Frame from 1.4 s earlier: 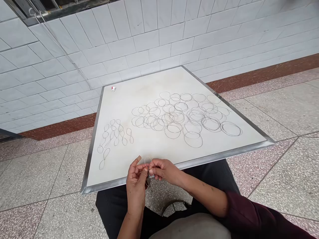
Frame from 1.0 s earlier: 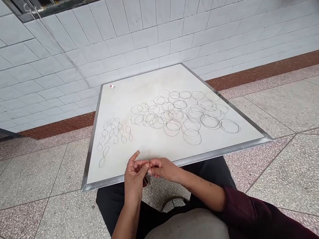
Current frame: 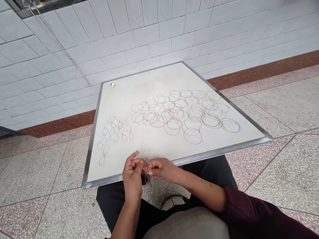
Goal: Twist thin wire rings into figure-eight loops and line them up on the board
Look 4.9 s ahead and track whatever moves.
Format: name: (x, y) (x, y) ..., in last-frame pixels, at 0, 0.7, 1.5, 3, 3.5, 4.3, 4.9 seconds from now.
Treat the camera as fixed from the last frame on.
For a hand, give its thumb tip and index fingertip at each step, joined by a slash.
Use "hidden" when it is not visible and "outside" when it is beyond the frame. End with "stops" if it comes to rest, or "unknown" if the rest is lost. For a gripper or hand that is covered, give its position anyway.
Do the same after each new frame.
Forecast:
right hand: (148, 174)/(151, 174) (146, 165)/(149, 164) stops

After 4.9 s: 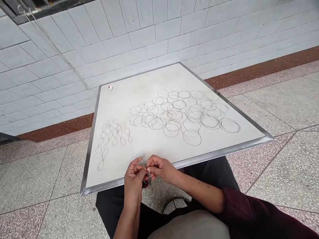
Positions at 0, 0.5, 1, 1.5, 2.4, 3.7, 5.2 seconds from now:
thin wire loop: (146, 169) (146, 170) (148, 167) (148, 169) (148, 172) (147, 173) (134, 169)
left hand: (147, 166)/(142, 159) (147, 167)/(144, 158) (150, 169)/(143, 156) (150, 170)/(143, 156) (150, 173)/(141, 158) (148, 175)/(144, 163) (130, 172)/(122, 168)
right hand: (146, 170)/(149, 168) (146, 169)/(149, 168) (147, 168)/(150, 167) (147, 169)/(151, 169) (148, 174)/(145, 171) (146, 175)/(146, 170) (132, 160)/(134, 162)

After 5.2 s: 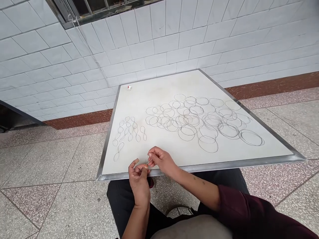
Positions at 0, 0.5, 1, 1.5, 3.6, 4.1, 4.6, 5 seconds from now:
thin wire loop: (149, 163) (148, 160) (142, 154) (131, 147) (127, 151) stops
left hand: (145, 165)/(137, 160) (145, 164)/(140, 158) (139, 164)/(135, 158) (132, 166)/(125, 157) unknown
right hand: (148, 154)/(149, 156) (148, 151)/(148, 153) (143, 148)/(143, 150) (131, 145)/(131, 146) (191, 186)/(185, 188) (214, 159)/(208, 158) (213, 148)/(212, 150) (214, 150)/(214, 153)

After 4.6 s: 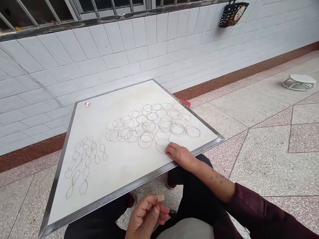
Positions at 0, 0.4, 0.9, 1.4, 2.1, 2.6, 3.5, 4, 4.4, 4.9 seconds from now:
thin wire loop: (163, 146) (164, 148) (167, 151) (151, 170) (148, 183) (147, 189) (146, 197) (145, 203) (143, 207) (142, 200)
left hand: (158, 205)/(162, 199) (160, 207)/(165, 203) (145, 197)/(149, 194) (130, 177)/(132, 172) (126, 198)/(130, 191) (128, 202)/(133, 196) (132, 204)/(138, 203) (137, 204)/(142, 197) (140, 211)/(139, 192) (131, 208)/(126, 188)
right hand: (167, 152)/(167, 154) (168, 154)/(170, 156) (165, 154)/(163, 156) (149, 178)/(148, 181) (144, 179)/(139, 178) (143, 187)/(141, 189) (142, 194)/(139, 195) (142, 200)/(138, 203) (141, 205)/(138, 208) (142, 191)/(142, 190)

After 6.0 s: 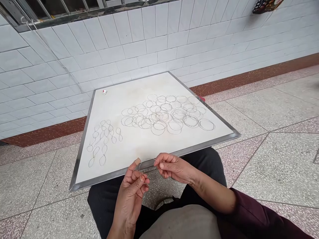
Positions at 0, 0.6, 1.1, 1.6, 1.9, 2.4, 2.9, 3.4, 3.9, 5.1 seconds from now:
thin wire loop: (148, 167) (145, 168) (145, 170) (149, 175) (149, 176) (148, 177) (149, 178) (150, 190) (152, 189) (150, 184)
left hand: (145, 175)/(138, 161) (139, 170)/(125, 158) (142, 172)/(126, 158) (148, 174)/(133, 158) (147, 174)/(134, 159) (149, 173)/(138, 158) (150, 175)/(137, 157) (155, 182)/(142, 161) (156, 183)/(143, 163) (152, 178)/(138, 160)
right hand: (159, 166)/(155, 165) (154, 170)/(152, 169) (149, 169)/(150, 169) (148, 170)/(149, 170) (148, 172)/(148, 170) (146, 173)/(147, 172) (148, 174)/(150, 174) (153, 189)/(140, 177) (154, 190)/(144, 183) (149, 179)/(146, 176)

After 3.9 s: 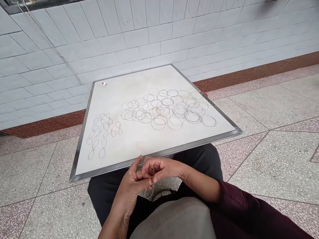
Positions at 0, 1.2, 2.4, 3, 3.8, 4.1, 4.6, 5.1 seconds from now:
thin wire loop: (151, 183) (148, 178) (145, 172) (144, 171) (144, 171) (143, 170) stops
left hand: (154, 178)/(142, 157) (151, 173)/(137, 154) (147, 169)/(133, 154) (145, 168)/(134, 155) (146, 170)/(143, 161) (145, 169)/(142, 160) (147, 169)/(136, 157) (146, 168)/(130, 154)
right hand: (153, 184)/(143, 177) (148, 173)/(144, 170) (144, 169)/(142, 168) (144, 171)/(144, 169) (144, 167)/(145, 168) (144, 168)/(145, 168) (142, 165)/(144, 166) (140, 165)/(143, 166)

